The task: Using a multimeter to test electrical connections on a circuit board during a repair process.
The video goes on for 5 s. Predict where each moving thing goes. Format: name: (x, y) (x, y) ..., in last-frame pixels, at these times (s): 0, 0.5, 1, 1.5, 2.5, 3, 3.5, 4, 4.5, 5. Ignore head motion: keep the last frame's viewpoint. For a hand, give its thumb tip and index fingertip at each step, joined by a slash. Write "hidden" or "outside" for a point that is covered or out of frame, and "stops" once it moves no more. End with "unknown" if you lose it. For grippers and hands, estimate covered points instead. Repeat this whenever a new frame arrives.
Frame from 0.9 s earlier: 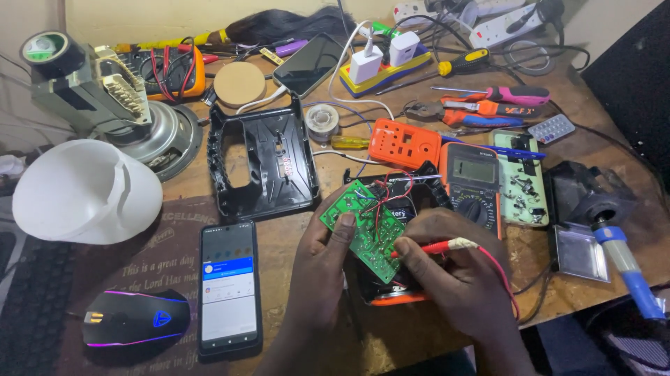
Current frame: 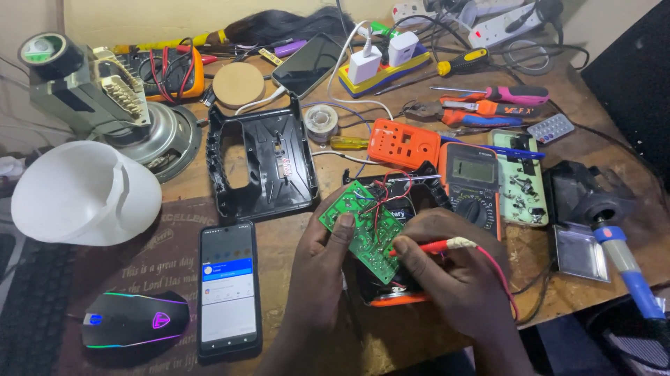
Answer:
red multimeter probe: (433, 247) (436, 244) (439, 243) (436, 248) (428, 260) (431, 257) (432, 254) (437, 249) (445, 241) (458, 233)
right hand: (398, 238)/(401, 253) (402, 234)/(405, 251) (407, 232)/(409, 247) (401, 236)/(407, 253) (392, 254)/(396, 270) (396, 248)/(401, 267) (395, 244)/(402, 262) (403, 240)/(408, 254) (414, 228)/(416, 243) (430, 222)/(428, 234)

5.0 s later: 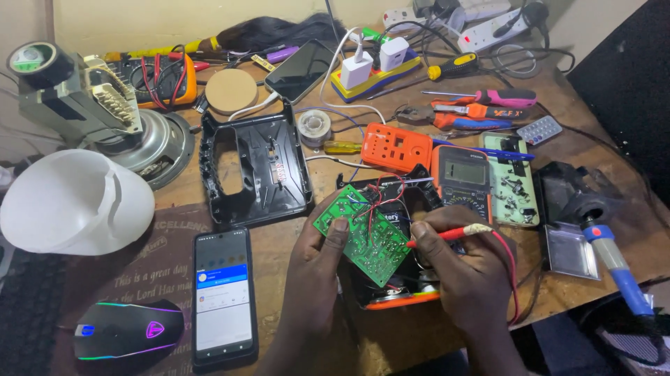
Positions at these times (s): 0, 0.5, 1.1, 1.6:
red multimeter probe: (449, 235) (445, 235) (446, 235) (466, 197)
right hand: (421, 224)/(420, 237) (417, 225)/(414, 236) (418, 226)/(416, 239) (449, 209)/(444, 176)

